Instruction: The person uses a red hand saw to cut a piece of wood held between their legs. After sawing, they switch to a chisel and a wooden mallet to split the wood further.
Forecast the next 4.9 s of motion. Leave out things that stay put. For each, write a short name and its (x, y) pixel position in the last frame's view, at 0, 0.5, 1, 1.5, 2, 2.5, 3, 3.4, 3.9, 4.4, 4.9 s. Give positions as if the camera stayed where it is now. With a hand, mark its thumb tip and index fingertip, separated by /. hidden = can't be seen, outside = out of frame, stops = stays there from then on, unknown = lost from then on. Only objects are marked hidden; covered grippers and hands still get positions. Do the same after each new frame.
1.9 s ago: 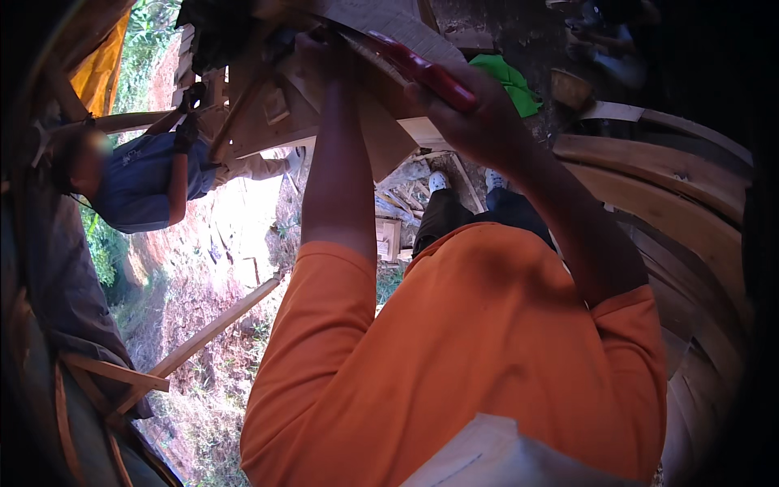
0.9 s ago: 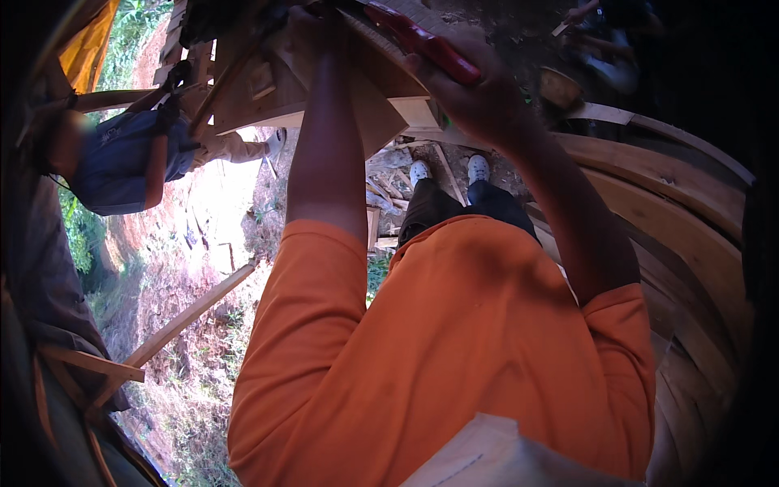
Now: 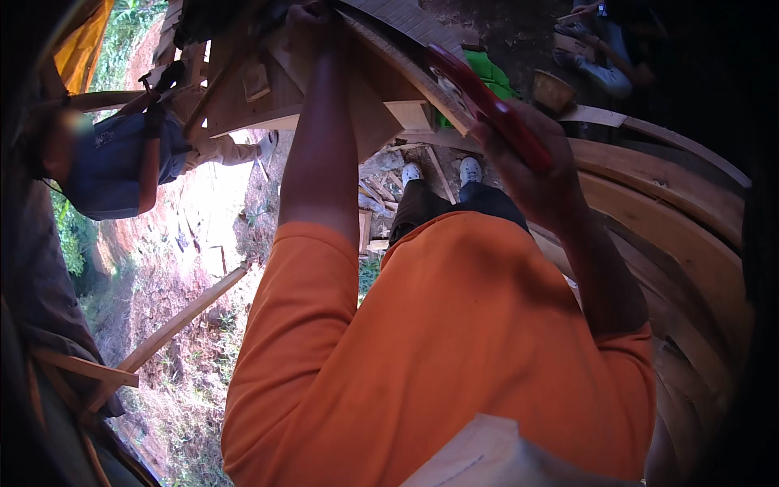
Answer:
red-handled hand saw: (441, 61) (423, 46) (412, 39) (455, 79) (416, 31) (409, 39) (477, 221) (372, 366) (322, 339) (312, 277) (329, 240)
pale narrow wood strip: (408, 67) (403, 62) (396, 65) (406, 68) (392, 40) (380, 67) (428, 168) (339, 303) (341, 324) (344, 275) (360, 244)
left hand: outside/(307, 11) (318, 3)/(311, 13) (311, 6)/(303, 14) (319, 6)/(311, 13) (316, 35)/(303, 33) (446, 104)/(433, 103) (497, 220)/(470, 210) (430, 311)/(408, 291) (396, 322)/(388, 310) (389, 283)/(394, 281) (386, 245)/(397, 251)
right hand: (475, 134)/(477, 117) (461, 120)/(469, 100) (449, 104)/(448, 87) (488, 158)/(493, 139) (437, 86)/(441, 81) (431, 86)/(433, 82) (504, 311)/(510, 256) (444, 398)/(431, 388) (364, 347)/(351, 343) (334, 283)/(329, 281) (343, 250)/(343, 248)

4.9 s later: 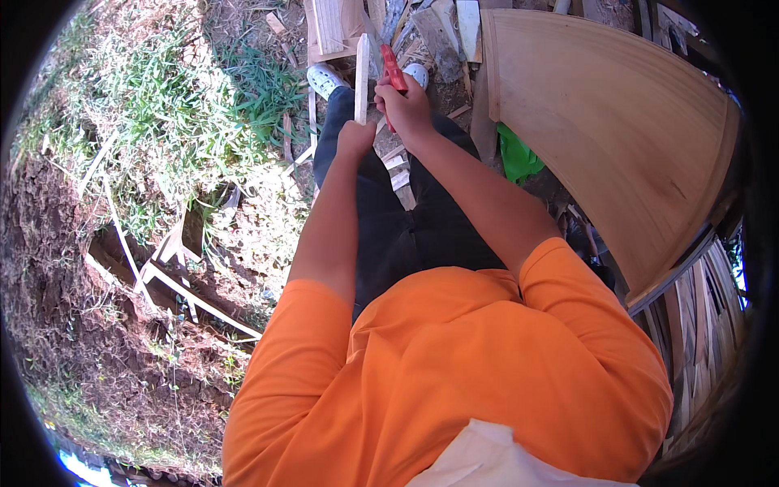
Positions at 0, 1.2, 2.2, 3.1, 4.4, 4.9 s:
red-handled hand saw: (386, 54) (365, 36) (360, 30) (355, 12) (347, 0) outside
pale narrow wood strip: (362, 83) (360, 59) (347, 33) (345, 13) outside outside
left hand: (373, 122)/(364, 133) (372, 92)/(361, 104) (361, 65)/(349, 66) (351, 32)/(334, 18) (339, 19)/(325, 2) (333, 17)/(317, 0)
right hand: (379, 87)/(378, 85) (360, 57)/(361, 66) (353, 58)/(358, 64) (347, 34)/(351, 42) (345, 20)/(345, 24) (342, 21)/(341, 23)

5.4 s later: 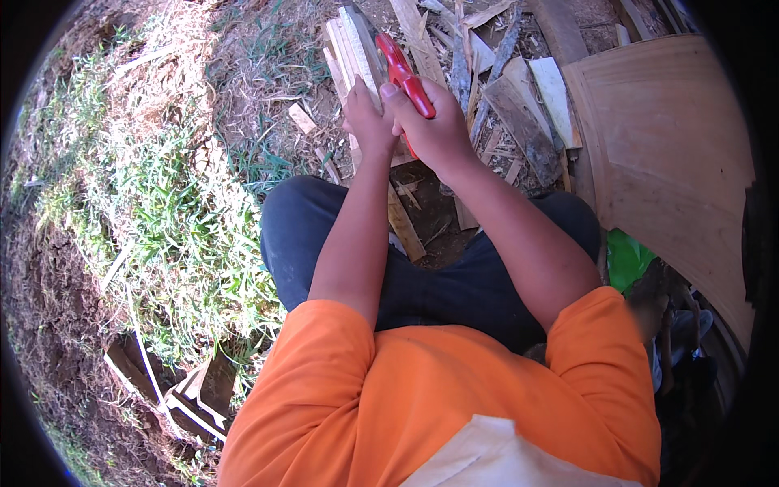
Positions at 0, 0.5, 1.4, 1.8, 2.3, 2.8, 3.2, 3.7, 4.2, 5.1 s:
red-handled hand saw: (382, 43) (354, 36) (339, 69) (346, 23) (333, 50) (361, 101) outside outside outside (350, 88)
left hand: (391, 93)/(359, 76) (378, 90)/(347, 89) (389, 102)/(358, 86) (394, 107)/(365, 81) (384, 114)/(353, 87) (390, 112)/(359, 84) (393, 110)/(363, 85) (389, 110)/(363, 84) (395, 108)/(370, 79) (380, 112)/(349, 92)
right hand: (384, 90)/(390, 100) (349, 85)/(362, 92) (352, 121)/(363, 69) (350, 47)/(362, 14) (343, 86)/(356, 46) (372, 157)/(392, 106) (331, 20)/outside (322, 11)/outside outside (355, 142)/(366, 90)

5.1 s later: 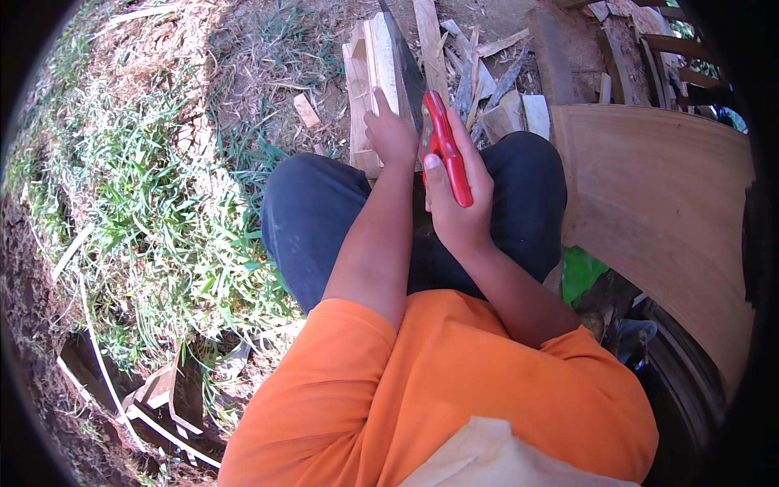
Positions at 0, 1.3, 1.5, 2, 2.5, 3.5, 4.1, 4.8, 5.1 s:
red-handled hand saw: (430, 100) (424, 11) (439, 102) (438, 86) (422, 58) outside (415, 39) (443, 98) (429, 3)
pale narrow wood strip: (383, 73) (394, 71) (385, 73) (385, 70) (385, 71) (397, 66) (382, 70) (381, 69) (398, 66)
right hand: (423, 152)/(441, 106) (421, 31)/(431, 13) (435, 143)/(454, 100) (438, 131)/(454, 91) (427, 97)/(445, 64) (413, 28)/(427, 7) (412, 76)/(433, 43) (436, 132)/(451, 90) (418, 35)/(434, 11)

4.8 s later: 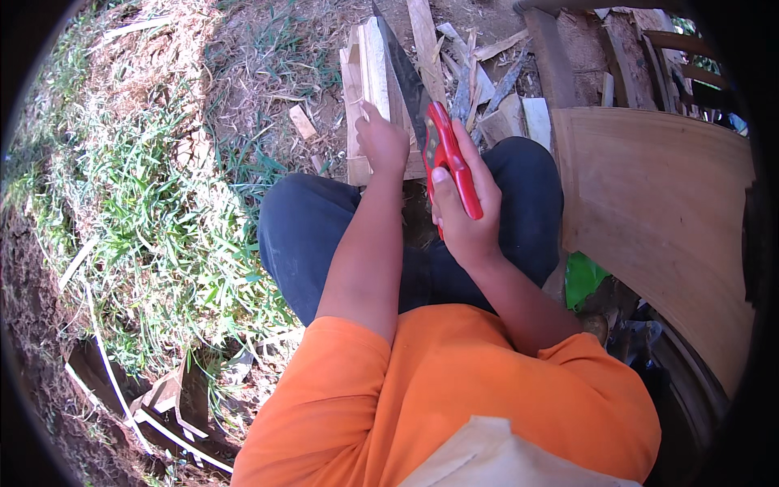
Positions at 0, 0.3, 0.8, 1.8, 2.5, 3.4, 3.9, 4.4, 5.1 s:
red-handled hand saw: (433, 113) (418, 11) (446, 6) (413, 48) (419, 82) outside outside outside (411, 64)
pale narrow wood strip: (376, 78) (394, 74) (416, 72) (399, 75) (375, 77) (395, 73) (413, 71) (394, 75) (377, 77)
left hand: (393, 128)/(364, 106) (401, 123)/(372, 99) (399, 124)/(369, 100) (414, 122)/(388, 95) (394, 124)/(364, 101) (405, 122)/(378, 96) (405, 122)/(379, 95) (403, 121)/(376, 96) (393, 124)/(364, 99)
right hand: (426, 149)/(442, 104) (408, 46)/(424, 18) (390, 21)/(403, 2) (417, 7)/outside (420, 120)/(435, 80) (407, 24)/(419, 2) (408, 18)/outside (400, 16)/outside (416, 108)/(434, 65)

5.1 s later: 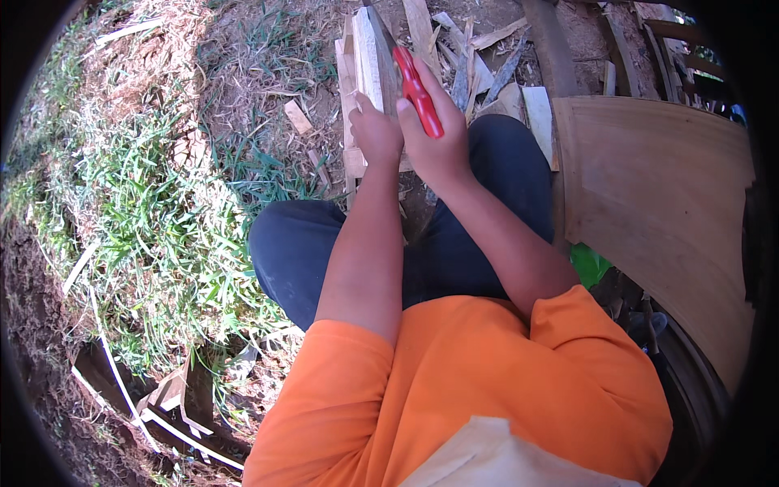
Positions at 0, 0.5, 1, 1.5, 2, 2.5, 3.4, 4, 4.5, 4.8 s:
red-handled hand saw: (399, 55) (392, 35) (387, 29) (385, 27) (382, 19) (384, 16) outside (387, 40) (404, 3) (426, 68)
pale narrow wood strip: (369, 69) (369, 69) (370, 67) (370, 65) (371, 66) (369, 68) (397, 61) (373, 67) (380, 64) (374, 67)
left hand: (387, 116)/(357, 92) (387, 119)/(356, 95) (389, 116)/(357, 94) (389, 115)/(357, 93) (393, 113)/(361, 91) (396, 115)/(364, 90) (408, 112)/(378, 85) (391, 112)/(362, 87) stops
right hand: (406, 100)/(423, 54) (398, 73)/(412, 38) (391, 74)/(403, 40) (389, 67)/(406, 34) (390, 57)/(405, 25) (404, 50)/(412, 22) (404, 4)/outside outside outside (438, 118)/(448, 74)

